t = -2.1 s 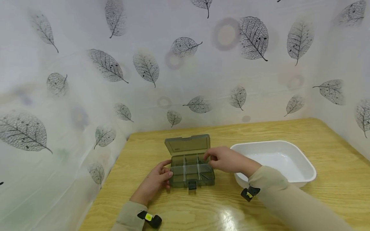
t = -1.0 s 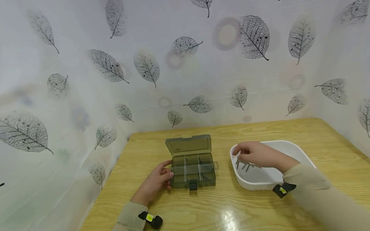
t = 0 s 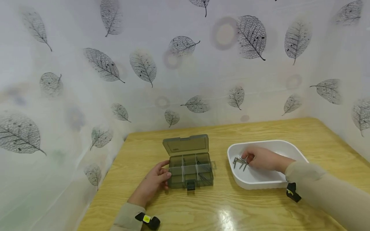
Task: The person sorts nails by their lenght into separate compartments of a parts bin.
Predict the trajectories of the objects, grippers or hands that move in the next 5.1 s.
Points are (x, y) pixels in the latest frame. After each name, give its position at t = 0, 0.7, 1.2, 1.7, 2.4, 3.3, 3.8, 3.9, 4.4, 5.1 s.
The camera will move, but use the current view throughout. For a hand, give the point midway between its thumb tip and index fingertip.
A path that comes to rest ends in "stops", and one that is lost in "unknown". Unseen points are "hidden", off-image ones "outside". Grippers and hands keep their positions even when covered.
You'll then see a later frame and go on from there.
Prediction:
long steel nail: hidden hidden (245, 161) (246, 164) (242, 153) (219, 161) (206, 168) (203, 177) stops
right hand: (247, 163) (248, 162) (248, 164) (250, 165) (247, 158) (218, 160) (205, 164) (205, 164) (212, 160) (236, 158)

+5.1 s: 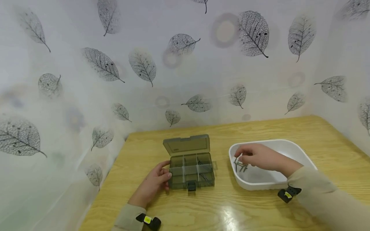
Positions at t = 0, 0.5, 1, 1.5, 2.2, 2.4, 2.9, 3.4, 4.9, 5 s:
steel nail: hidden (246, 168) (248, 168) (248, 167) (241, 159) (235, 160) (213, 163) (199, 165) (199, 161) (199, 161)
right hand: (237, 158) (247, 166) (250, 169) (249, 169) (242, 160) (235, 160) (213, 163) (197, 166) (226, 159) (230, 160)

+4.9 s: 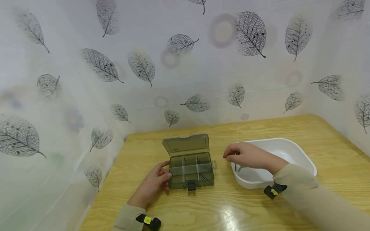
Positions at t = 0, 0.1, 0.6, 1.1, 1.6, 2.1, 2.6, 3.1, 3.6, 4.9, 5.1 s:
steel nail: hidden hidden (246, 168) (246, 168) (247, 171) (248, 168) (245, 161) (228, 157) (203, 160) stops
right hand: (225, 159) (229, 159) (246, 162) (249, 170) (249, 171) (250, 169) (244, 162) (227, 157) (201, 160) (203, 157) (213, 157)

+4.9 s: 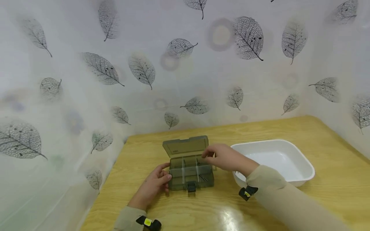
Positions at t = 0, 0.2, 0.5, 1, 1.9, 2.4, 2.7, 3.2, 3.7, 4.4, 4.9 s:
steel nail: hidden hidden hidden (242, 162) (244, 165) (241, 160) (235, 162) (216, 161) (199, 165) (196, 167) (188, 180)
right hand: (203, 158) (213, 158) (228, 156) (242, 161) (245, 167) (243, 163) (237, 161) (217, 162) (199, 165) (197, 167) (207, 164)

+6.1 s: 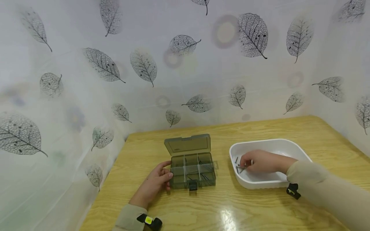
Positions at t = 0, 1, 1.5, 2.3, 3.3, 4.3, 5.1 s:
short steel nail: (241, 170) (244, 168) (239, 160) (207, 159) (192, 157) hidden hidden
right hand: (245, 170) (246, 171) (238, 160) (206, 160) (192, 156) (222, 155) (243, 167)

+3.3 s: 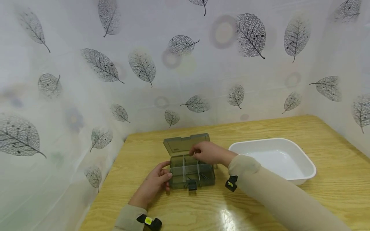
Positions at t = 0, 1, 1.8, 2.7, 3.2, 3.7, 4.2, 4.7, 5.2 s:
short steel nail: (242, 165) (242, 165) (241, 165) (241, 166) (238, 161) (223, 159) (202, 164) (183, 169) (181, 168)
right hand: (191, 156) (221, 155) (242, 166) (243, 168) (238, 161) (224, 159) (202, 164) (183, 168) (182, 168)

